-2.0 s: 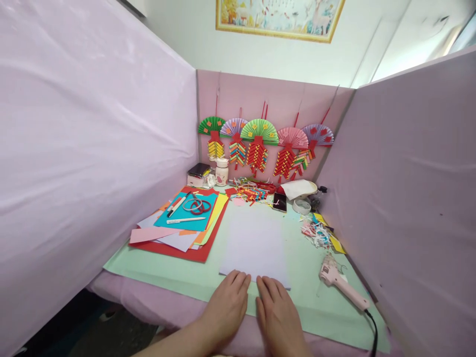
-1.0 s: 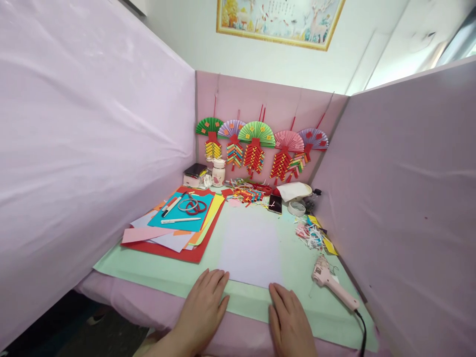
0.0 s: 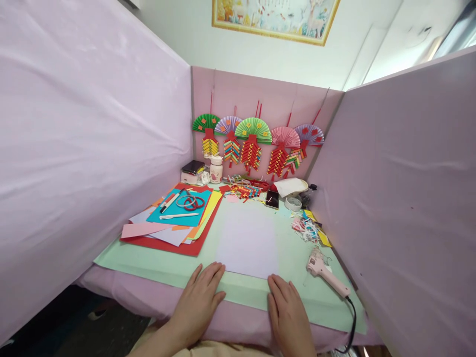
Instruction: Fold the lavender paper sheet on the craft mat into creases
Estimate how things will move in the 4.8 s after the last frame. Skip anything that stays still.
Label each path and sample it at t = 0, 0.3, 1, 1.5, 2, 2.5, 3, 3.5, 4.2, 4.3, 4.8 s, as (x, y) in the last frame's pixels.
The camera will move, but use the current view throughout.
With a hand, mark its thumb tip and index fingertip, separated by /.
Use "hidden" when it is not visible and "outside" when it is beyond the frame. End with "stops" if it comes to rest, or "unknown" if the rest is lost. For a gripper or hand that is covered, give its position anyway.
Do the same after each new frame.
lavender paper sheet: (248, 237) (248, 236) (248, 232) (245, 220) (245, 221) (245, 222) (246, 222) (247, 223) stops
left hand: (219, 289)/(227, 267) (219, 290)/(226, 268) (237, 264)/(239, 266) (239, 242)/(241, 243) (239, 245)/(239, 250) (238, 242)/(239, 248) (238, 241)/(236, 246) (234, 241)/(234, 246) (230, 239)/(232, 243) stops
right hand: (271, 295)/(268, 277) (272, 294)/(267, 277) (271, 268)/(268, 274) (248, 241)/(245, 246) (246, 244)/(245, 249) (247, 243)/(246, 248) (248, 243)/(246, 248) (249, 243)/(248, 248) stops

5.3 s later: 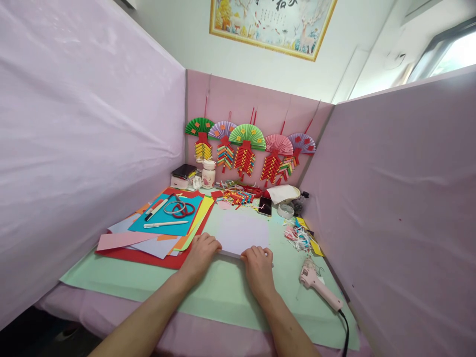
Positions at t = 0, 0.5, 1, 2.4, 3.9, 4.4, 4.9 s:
left hand: (220, 248)/(220, 252) (215, 247)/(217, 251) (209, 247)/(217, 250) (231, 255)/(231, 259) (221, 246)/(223, 249) unknown
right hand: (245, 253)/(243, 258) (247, 252)/(246, 257) (247, 253)/(245, 258) (245, 254)/(248, 261) (253, 251)/(252, 258) (253, 251)/(253, 259) (260, 251)/(252, 253)

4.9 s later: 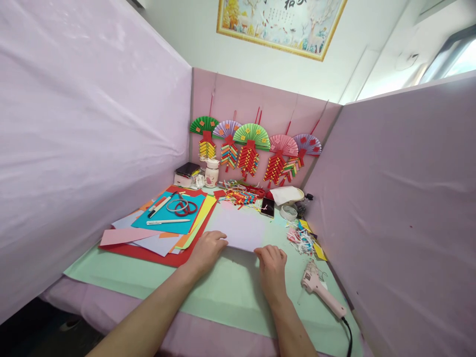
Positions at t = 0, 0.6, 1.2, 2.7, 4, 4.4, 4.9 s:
lavender paper sheet: (241, 229) (247, 233) (257, 217) (238, 235) (243, 238) stops
right hand: (262, 253)/(254, 254) (263, 253)/(264, 246) (239, 262)/(239, 256) (245, 263)/(243, 269) (247, 265)/(249, 272) stops

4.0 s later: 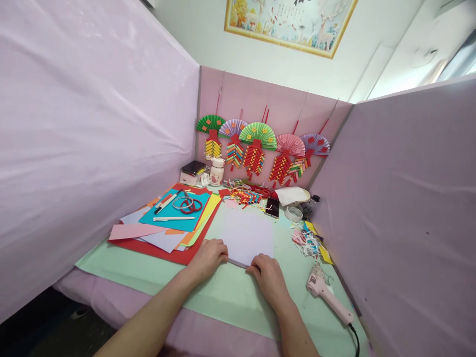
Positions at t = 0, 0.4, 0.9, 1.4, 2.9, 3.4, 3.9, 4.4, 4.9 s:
left hand: (226, 254)/(226, 261) (225, 254)/(225, 261) (240, 264)/(238, 267) (237, 262)/(234, 263) (230, 259)/(222, 263) (228, 257)/(222, 262) (225, 257)/(218, 260) (221, 258)/(215, 258) (222, 257)/(214, 255)
right hand: (251, 265)/(253, 272) (252, 265)/(252, 271) (251, 266)/(251, 270) (251, 265)/(251, 270) (256, 271)/(262, 279) (265, 273)/(269, 281) (266, 272)/(271, 281) stops

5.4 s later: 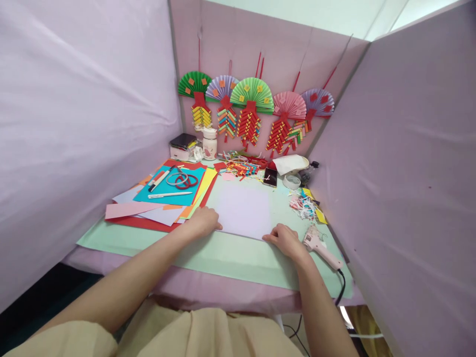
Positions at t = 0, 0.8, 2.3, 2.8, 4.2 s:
lavender paper sheet: (244, 209) (244, 209) (244, 211) (244, 212) (236, 199)
left hand: (221, 226)/(213, 224) (221, 227)/(212, 225) (218, 239)/(227, 235) (217, 237)/(225, 235) (231, 220)/(231, 224)
right hand: (265, 236)/(272, 241) (265, 237)/(273, 243) (261, 248)/(253, 240) (279, 253)/(268, 242) (240, 219)/(239, 224)

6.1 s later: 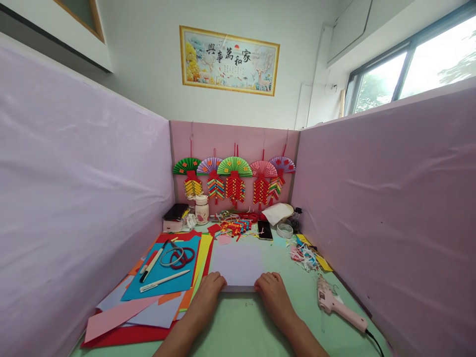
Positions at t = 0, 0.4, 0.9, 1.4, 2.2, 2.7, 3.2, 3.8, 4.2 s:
lavender paper sheet: (238, 265) (239, 264) (237, 265) (238, 264) (239, 263) (240, 262) (238, 264) (251, 256) (244, 271)
left hand: (220, 286)/(225, 292) (219, 281)/(219, 287) (215, 280)/(215, 286) (213, 277)/(213, 284) (214, 275)/(210, 283) (212, 272)/(210, 278) (234, 286)/(237, 287) (239, 285)/(236, 284) (244, 291)/(243, 294)
right hand: (258, 284)/(257, 289) (258, 281)/(265, 288) (267, 280)/(264, 286) (267, 279)/(268, 285) (270, 278)/(269, 283) (274, 275)/(272, 279) (270, 278)/(267, 281) (253, 303)/(254, 292) (246, 311)/(246, 306)

